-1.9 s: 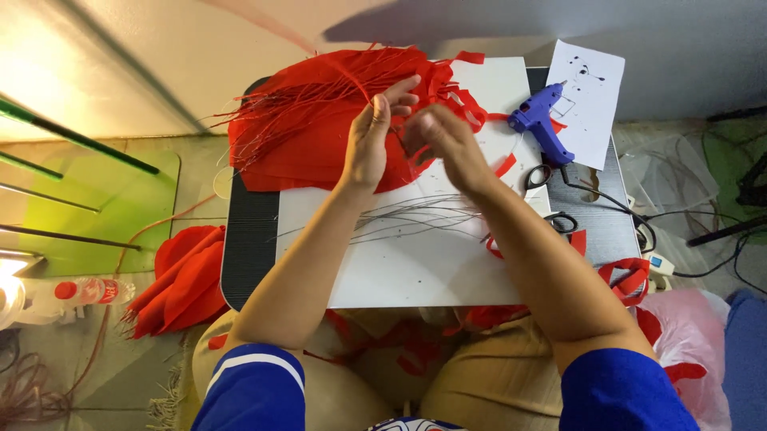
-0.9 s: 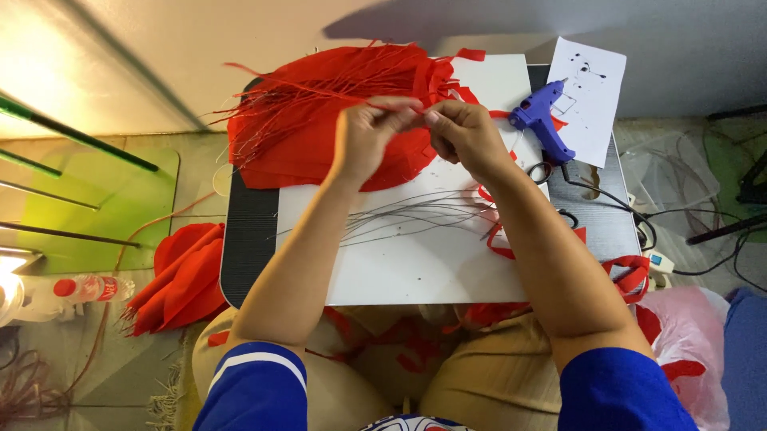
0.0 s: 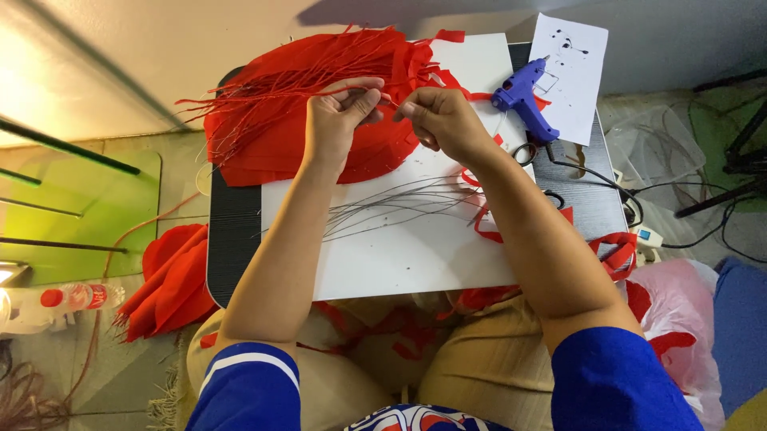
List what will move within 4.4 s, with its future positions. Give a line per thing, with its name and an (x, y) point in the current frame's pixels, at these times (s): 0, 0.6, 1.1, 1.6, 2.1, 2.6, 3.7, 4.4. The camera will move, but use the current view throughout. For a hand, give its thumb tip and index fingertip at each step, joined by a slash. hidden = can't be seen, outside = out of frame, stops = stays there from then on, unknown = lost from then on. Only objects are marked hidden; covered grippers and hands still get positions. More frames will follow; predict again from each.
red-wrapped wire stem: (291, 95) (290, 72) (283, 79) (278, 83) (322, 61) (286, 114) (304, 66) (292, 79)
left hand: (379, 92)/(382, 82) (383, 92)/(381, 86) (365, 78)/(366, 74) (376, 82)/(376, 84) (381, 99)/(375, 101) (381, 92)/(385, 91) (364, 88)/(369, 91) (321, 64)/(350, 58)
right hand: (403, 104)/(397, 121) (404, 105)/(405, 100) (461, 57)/(506, 50) (405, 96)/(403, 85) (397, 118)/(393, 122) (411, 95)/(404, 104) (391, 132)/(381, 133) (422, 92)/(413, 82)

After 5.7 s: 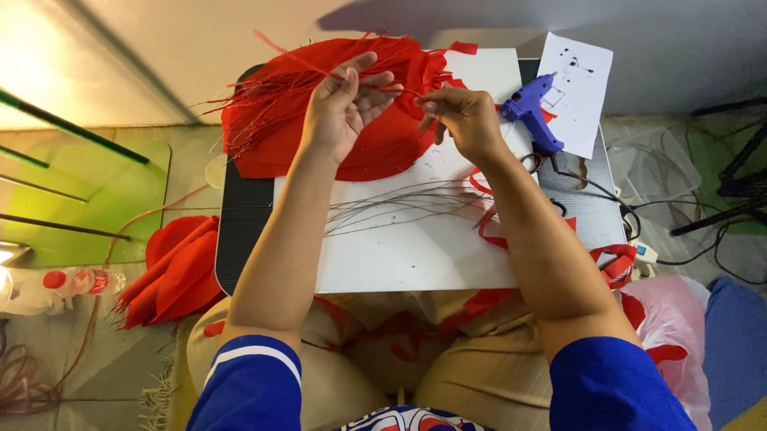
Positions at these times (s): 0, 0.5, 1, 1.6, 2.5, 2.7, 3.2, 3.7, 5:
red-wrapped wire stem: (336, 75) (329, 68) (336, 65) (304, 76) (318, 84) (317, 87) (316, 89) (320, 98) (309, 96)
left hand: (354, 70)/(374, 60) (349, 69)/(369, 68) (357, 70)/(366, 79) (382, 87)/(384, 82) (400, 97)/(404, 90) (401, 99)/(405, 92) (404, 98)/(407, 94) (412, 107)/(412, 87) (378, 81)/(380, 74)
right hand: (426, 106)/(418, 106) (413, 128)/(408, 124) (421, 118)/(415, 117) (495, 61)/(508, 56) (410, 114)/(418, 94) (425, 103)/(422, 108) (409, 106)/(419, 98) (421, 105)/(421, 113) (535, 104)/(553, 71)

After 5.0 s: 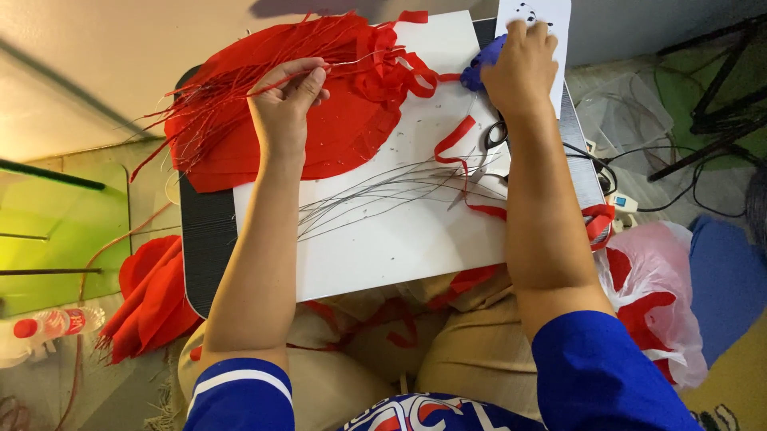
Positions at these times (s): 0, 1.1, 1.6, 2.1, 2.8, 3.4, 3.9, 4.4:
red-wrapped wire stem: (246, 96) (245, 96) (236, 100) (246, 115) stops
red fabric ribbon strip: (419, 75) (419, 66) (396, 100) (401, 101) (390, 84) (413, 65) (372, 73) (364, 98)
left hand: (320, 69)/(321, 61) (319, 70)/(320, 62) (311, 67)/(312, 59) (331, 82)/(354, 85) (374, 97)/(370, 88) (380, 103)/(382, 106) (353, 74)/(358, 83) (353, 86)/(362, 81)
right hand: (496, 68)/(511, 29) (438, 39)/(440, 45) (397, 91)/(391, 87) (412, 82)/(411, 65) (389, 76)/(388, 70) (404, 60)/(404, 65) (416, 40)/(411, 27) (363, 116)/(367, 117)

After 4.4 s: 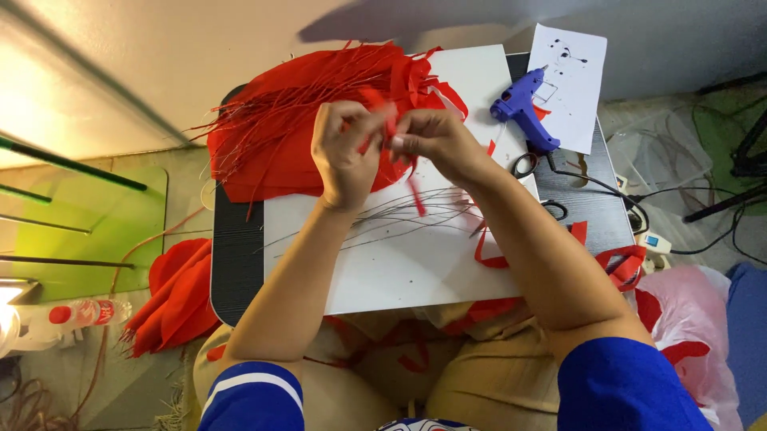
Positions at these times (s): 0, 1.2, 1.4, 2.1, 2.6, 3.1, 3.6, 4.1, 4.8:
red fabric ribbon strip: (393, 129) (369, 109) (383, 114) (384, 121) (385, 121) (387, 121) (380, 133) (389, 133) (384, 128)
left hand: (384, 117)/(393, 114) (377, 118)/(373, 112) (387, 124)/(384, 119) (396, 132)/(389, 122) (394, 131)/(381, 115) (388, 131)/(383, 115) (388, 130)/(392, 141) (389, 132)/(391, 143) (387, 126)/(395, 127)
right hand: (390, 145)/(394, 145) (413, 109)/(421, 110) (393, 132)/(401, 130) (403, 128)/(400, 128) (404, 127)/(403, 132) (403, 129)/(404, 130) (407, 140)/(405, 141) (404, 128)/(406, 128) (395, 125)/(395, 128)

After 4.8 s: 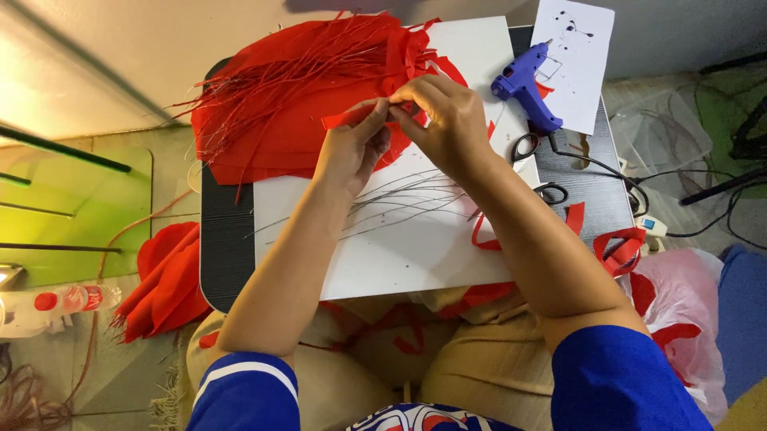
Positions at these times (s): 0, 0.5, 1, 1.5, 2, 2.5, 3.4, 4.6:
red fabric ribbon strip: (381, 105) (384, 102) (389, 105) (394, 106) (387, 102) (386, 99) (400, 102) (396, 107)
left hand: (384, 103)/(393, 104) (383, 103)/(391, 103) (393, 108)/(396, 108) (389, 105)/(397, 103) (383, 99)/(389, 95) (391, 111)/(385, 85) (406, 111)/(399, 115) (398, 112)/(398, 114)
right hand: (392, 102)/(393, 105) (396, 103)/(394, 102) (407, 106)/(406, 113) (416, 106)/(413, 108) (402, 102)/(402, 95) (401, 106)/(402, 106) (404, 95)/(414, 107) (403, 105)/(401, 109)

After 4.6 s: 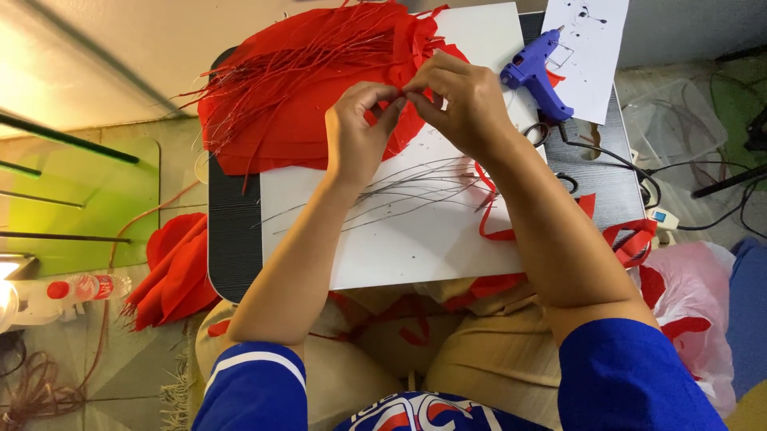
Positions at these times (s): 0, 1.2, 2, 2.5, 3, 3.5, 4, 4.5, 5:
red fabric ribbon strip: (401, 93) (405, 100) (415, 97) (398, 103) (406, 94) (428, 128) (427, 138) stops
left hand: (403, 99)/(404, 101) (407, 101)/(405, 100) (379, 79)/(416, 102) (396, 96)/(399, 106) (384, 81)/(403, 81) (401, 125)/(429, 105) (296, 70)/(294, 53) (282, 60)/(307, 90) (381, 98)/(388, 89)
right hand: (409, 91)/(407, 95) (413, 96)/(412, 99) (423, 84)/(424, 84) (408, 109)/(407, 109) (544, 16)/(544, 18) outside (656, 35)/(672, 26) (383, 24)/(397, 41) (381, 29)/(381, 37)

